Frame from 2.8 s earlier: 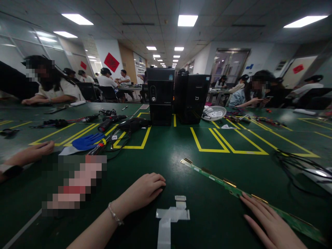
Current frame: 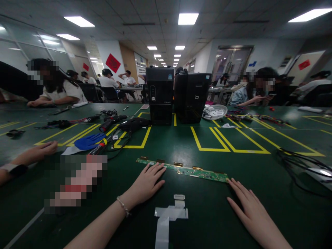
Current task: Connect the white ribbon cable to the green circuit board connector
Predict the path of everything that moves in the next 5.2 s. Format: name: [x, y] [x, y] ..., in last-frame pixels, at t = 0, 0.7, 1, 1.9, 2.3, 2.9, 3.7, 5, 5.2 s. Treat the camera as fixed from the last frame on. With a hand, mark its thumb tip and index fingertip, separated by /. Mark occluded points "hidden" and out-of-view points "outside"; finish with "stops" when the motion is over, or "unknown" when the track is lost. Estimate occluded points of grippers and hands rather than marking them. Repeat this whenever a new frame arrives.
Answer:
white ribbon cable: [165, 216] [165, 216] [165, 216] [165, 216] [182, 198] [184, 182] stops
long green circuit board: [183, 170] [167, 167] [166, 166] stops
left hand: [164, 182]/[168, 168] [156, 182]/[155, 168] [156, 182]/[155, 168] [174, 210]/[182, 195] [190, 234]/[190, 202] [192, 207]/[191, 184] [191, 207]/[191, 185] [191, 205]/[190, 184] [190, 204]/[189, 183]
right hand: [230, 198]/[228, 181] [230, 199]/[227, 184] [227, 187]/[221, 175] [200, 167]/[194, 164] [200, 169]/[194, 164] [207, 169]/[201, 161] [209, 162]/[203, 161] [195, 175]/[187, 167] [195, 176]/[187, 168]

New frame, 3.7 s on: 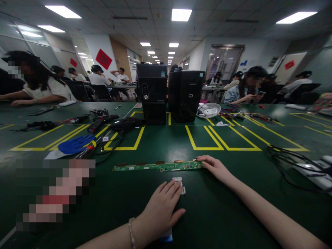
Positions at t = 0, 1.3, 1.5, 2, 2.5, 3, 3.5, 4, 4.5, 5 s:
left hand: [186, 211]/[185, 187] [185, 209]/[184, 186] [184, 208]/[183, 185] [185, 202]/[182, 180] stops
right hand: [203, 163]/[198, 161] [189, 177]/[181, 169] stops

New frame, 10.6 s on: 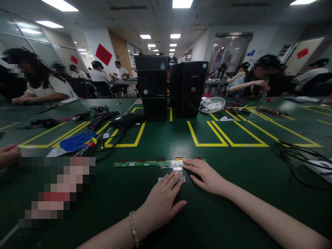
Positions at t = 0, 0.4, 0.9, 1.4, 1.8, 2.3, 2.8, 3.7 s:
white ribbon cable: [178, 175] [178, 175] [178, 175] [177, 175] [178, 175] [178, 175] [167, 186] [167, 186]
left hand: [187, 204]/[185, 180] [190, 206]/[185, 178] [190, 203]/[184, 177] [193, 201]/[183, 175] [193, 200]/[183, 174] [189, 194]/[184, 172] [159, 167]/[162, 158] [163, 169]/[168, 161]
right hand: [192, 176]/[182, 166] [192, 176]/[182, 166] [192, 176]/[182, 166] [192, 176]/[182, 167] [192, 177]/[182, 166] [192, 176]/[182, 166] [192, 177]/[182, 166] [189, 182]/[180, 170]

